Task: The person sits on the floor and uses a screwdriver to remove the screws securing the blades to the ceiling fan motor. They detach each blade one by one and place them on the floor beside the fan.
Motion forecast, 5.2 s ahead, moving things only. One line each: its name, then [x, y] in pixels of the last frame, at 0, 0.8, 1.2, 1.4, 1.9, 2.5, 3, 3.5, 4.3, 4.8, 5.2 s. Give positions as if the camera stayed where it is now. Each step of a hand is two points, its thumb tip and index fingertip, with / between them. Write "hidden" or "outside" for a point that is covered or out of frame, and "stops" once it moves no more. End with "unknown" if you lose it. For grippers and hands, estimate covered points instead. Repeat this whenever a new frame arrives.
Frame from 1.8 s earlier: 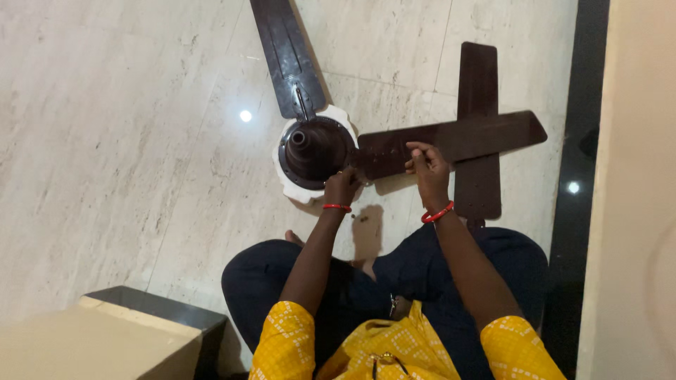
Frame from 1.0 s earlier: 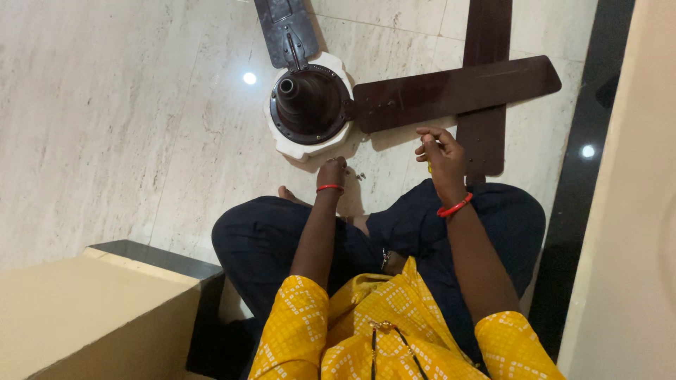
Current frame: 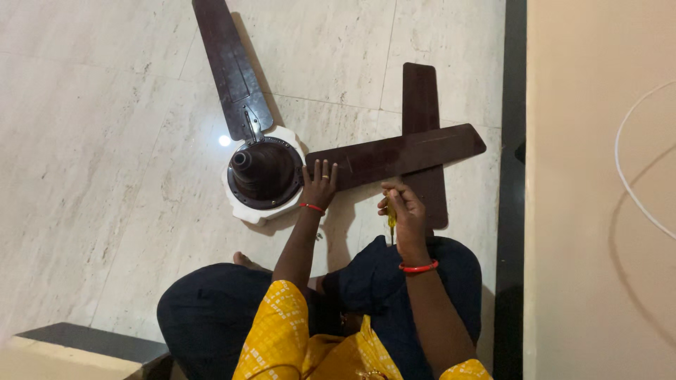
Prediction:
yellow-handled screwdriver: [392, 220] [449, 210] [450, 204] [447, 204] [433, 200] [405, 221] [385, 231] [353, 191] hidden hidden hidden
dark brown fan blade: [393, 156] [446, 132] [451, 140] [450, 138] [454, 150] [430, 153] stops
brown and white ceiling fan motor with blade: [265, 173] [265, 173] [265, 173] [265, 173] [265, 173] [271, 167] [272, 166] [273, 166] [271, 168] [299, 168] [297, 171]
left hand: [333, 176]/[336, 157] [410, 172]/[409, 165] [427, 185]/[427, 181] [428, 194]/[424, 187] [426, 216]/[431, 212] [295, 171]/[239, 184] [303, 182]/[244, 176] [282, 198]/[241, 157] [282, 203]/[246, 159] [292, 193]/[260, 164] [291, 192]/[260, 163]
right hand: [392, 191]/[384, 186] [469, 189]/[460, 181] [472, 182]/[463, 175] [467, 180]/[458, 174] [447, 171]/[442, 167] [400, 185]/[395, 186] [369, 203]/[365, 203] [336, 190]/[339, 186] [298, 146]/[312, 132] [331, 173]/[350, 164] [324, 188]/[348, 164]

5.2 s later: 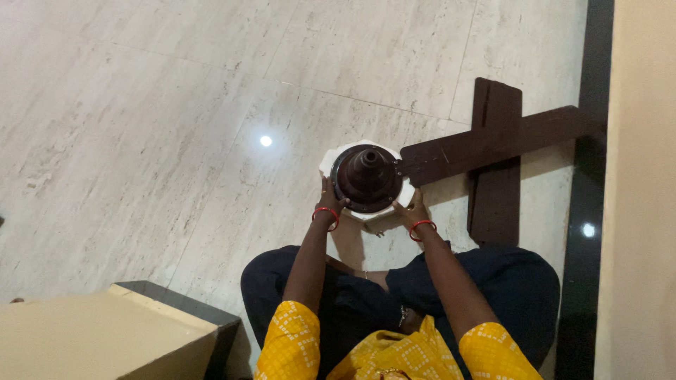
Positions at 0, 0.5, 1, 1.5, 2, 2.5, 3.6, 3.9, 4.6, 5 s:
yellow-handled screwdriver: hidden hidden [427, 184] [413, 182] [405, 185] [410, 184] [397, 184] [404, 184] stops
left hand: [355, 198]/[329, 168] [343, 200]/[324, 171] [353, 203]/[339, 187] [361, 181]/[353, 165] [365, 183]/[359, 168] [406, 191]/[415, 178] [404, 188]/[397, 177] [400, 190]/[407, 180] stops
right hand: [389, 197]/[414, 177] [381, 219]/[401, 181] [422, 181]/[420, 179] [409, 178]/[415, 175] [401, 183]/[407, 174] [405, 182]/[407, 174] [401, 189]/[401, 170] [406, 190]/[413, 160] [401, 185]/[405, 179] [400, 185]/[405, 175]

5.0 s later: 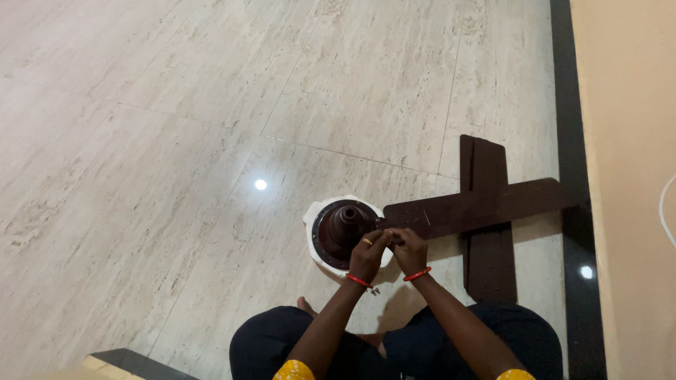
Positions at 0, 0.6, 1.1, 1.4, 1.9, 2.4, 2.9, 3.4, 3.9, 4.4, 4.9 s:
left hand: [388, 242]/[389, 232] [391, 247]/[381, 223] [382, 240]/[383, 225] [385, 242]/[383, 233] [386, 241]/[379, 236] [381, 239]/[380, 236] [382, 241]/[384, 226] [383, 241]/[381, 228] [385, 243]/[388, 235] [384, 244]/[384, 235] [344, 230]/[347, 223]

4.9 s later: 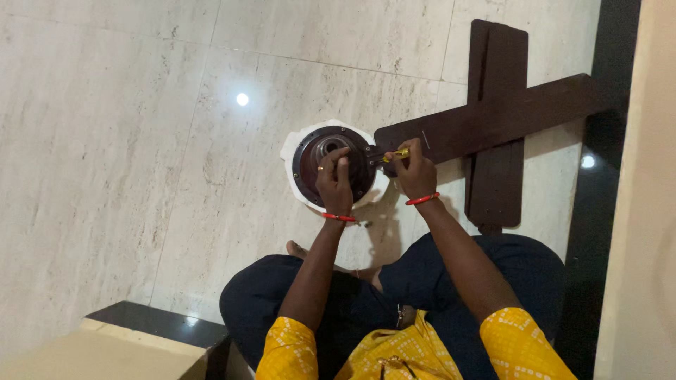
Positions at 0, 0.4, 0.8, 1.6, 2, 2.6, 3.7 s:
yellow-handled screwdriver: [395, 155] [389, 157] [381, 158] [376, 157] [379, 156] [363, 166] [365, 171]
left hand: [343, 159]/[346, 150] [341, 161]/[345, 155] [343, 162]/[348, 157] [348, 163]/[350, 155] [358, 168]/[357, 153] [359, 171]/[351, 147] [363, 178]/[359, 172]
right hand: [387, 153]/[405, 148] [378, 155]/[381, 151] [389, 150]/[383, 169] [380, 150]/[379, 164] [380, 145]/[385, 141] [360, 168]/[354, 159] [358, 182]/[353, 162]

